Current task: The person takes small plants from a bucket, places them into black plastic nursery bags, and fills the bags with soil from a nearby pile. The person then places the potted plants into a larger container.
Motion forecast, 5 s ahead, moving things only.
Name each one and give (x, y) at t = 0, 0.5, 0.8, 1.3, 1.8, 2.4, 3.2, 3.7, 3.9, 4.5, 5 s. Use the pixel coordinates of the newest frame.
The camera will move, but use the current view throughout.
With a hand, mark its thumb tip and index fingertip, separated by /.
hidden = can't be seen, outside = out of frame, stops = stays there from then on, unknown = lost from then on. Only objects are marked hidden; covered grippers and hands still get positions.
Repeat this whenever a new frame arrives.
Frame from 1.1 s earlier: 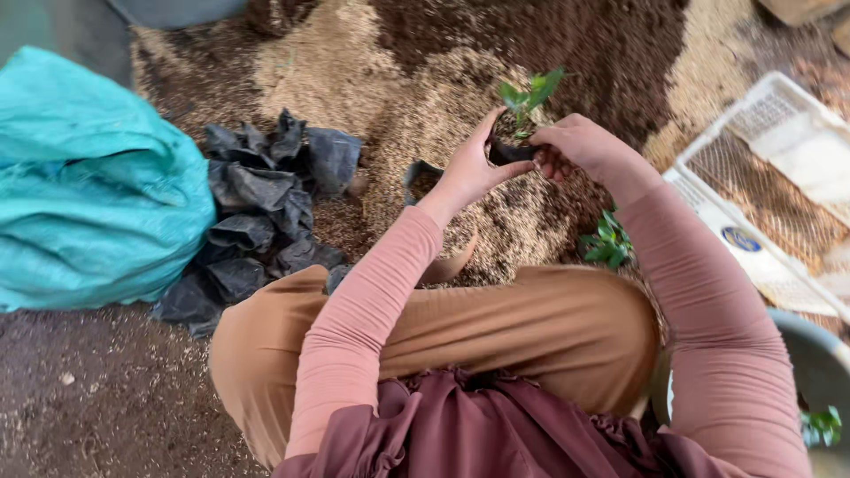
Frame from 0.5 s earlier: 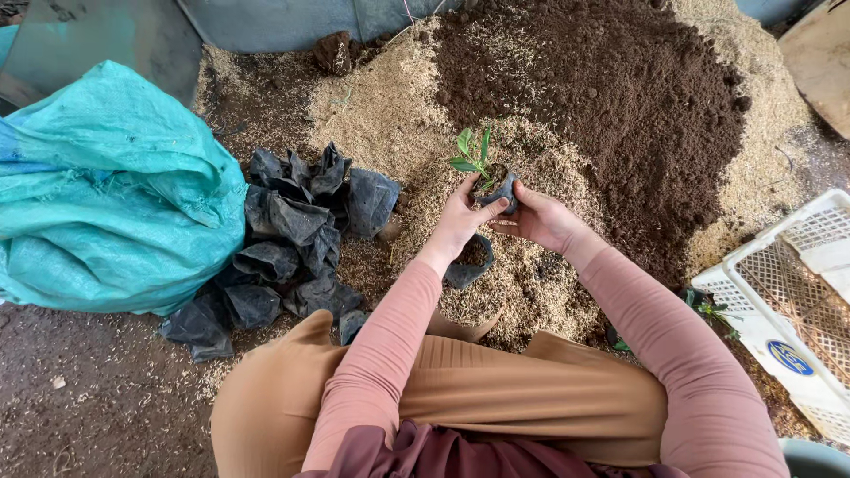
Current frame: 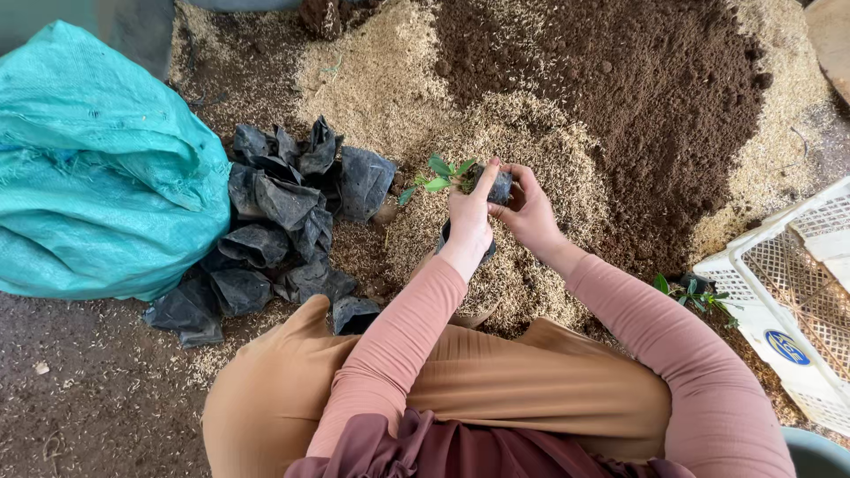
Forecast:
green seedling with soil root ball: (452, 175) (445, 181) (445, 180) (448, 191) (436, 183) (445, 187) (446, 189) (449, 193) (455, 191) stops
small black plastic nursery bag: (494, 186) (491, 184) (493, 185) (493, 197) (483, 189) (477, 195) (482, 193) (485, 203) stops
left hand: (491, 166)/(483, 166) (489, 174)/(482, 161) (494, 174)/(488, 161) (476, 166)/(486, 175) (453, 159)/(474, 164) (457, 177)/(485, 166) (459, 178)/(490, 164) (467, 175)/(492, 173) (471, 175)/(495, 177) (470, 179)/(492, 181) (471, 190)/(499, 177)
right hand: (487, 206)/(500, 170) (498, 192)/(492, 177) (494, 198)/(497, 179) (488, 218)/(499, 175) (492, 205)/(499, 169) (509, 204)/(504, 178) (495, 212)/(499, 172) (502, 230)/(485, 186) (505, 226)/(484, 195) (512, 217)/(493, 194) (516, 199)/(505, 196)

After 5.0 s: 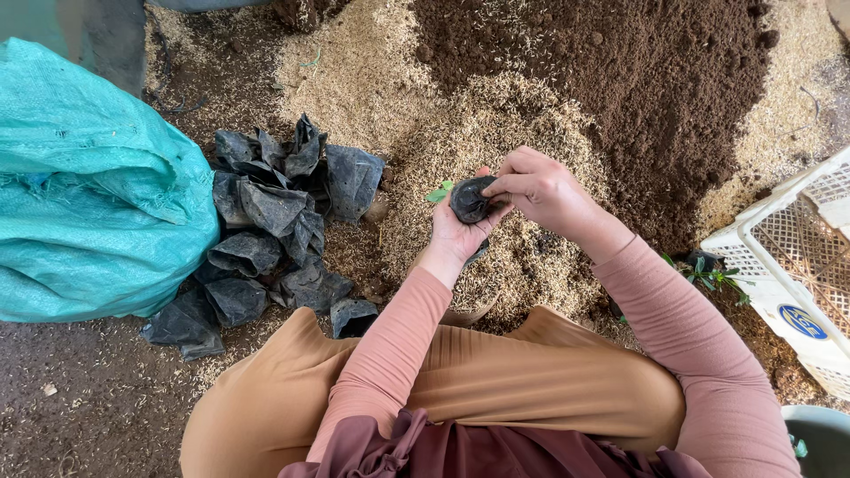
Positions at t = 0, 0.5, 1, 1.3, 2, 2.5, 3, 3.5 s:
green seedling with soil root ball: (442, 193) (446, 198) (450, 196) (459, 198) (458, 196) (443, 169) (456, 198) (460, 214)
small black plastic nursery bag: (474, 199) (477, 193) (482, 181) (487, 176) (424, 194) stops
left hand: (459, 185)/(487, 170) (463, 185)/(484, 171) (459, 183)/(484, 166) (457, 181)/(482, 163) (452, 186)/(474, 176) (460, 177)/(473, 186) (463, 209)/(464, 215) (469, 236)/(464, 224)
right hand: (500, 192)/(489, 190) (501, 179)/(494, 175) (509, 169)/(500, 171) (508, 154)/(505, 163) (508, 202)/(494, 171) (468, 223)/(466, 189) (467, 241)/(466, 213) (474, 242)/(474, 216)

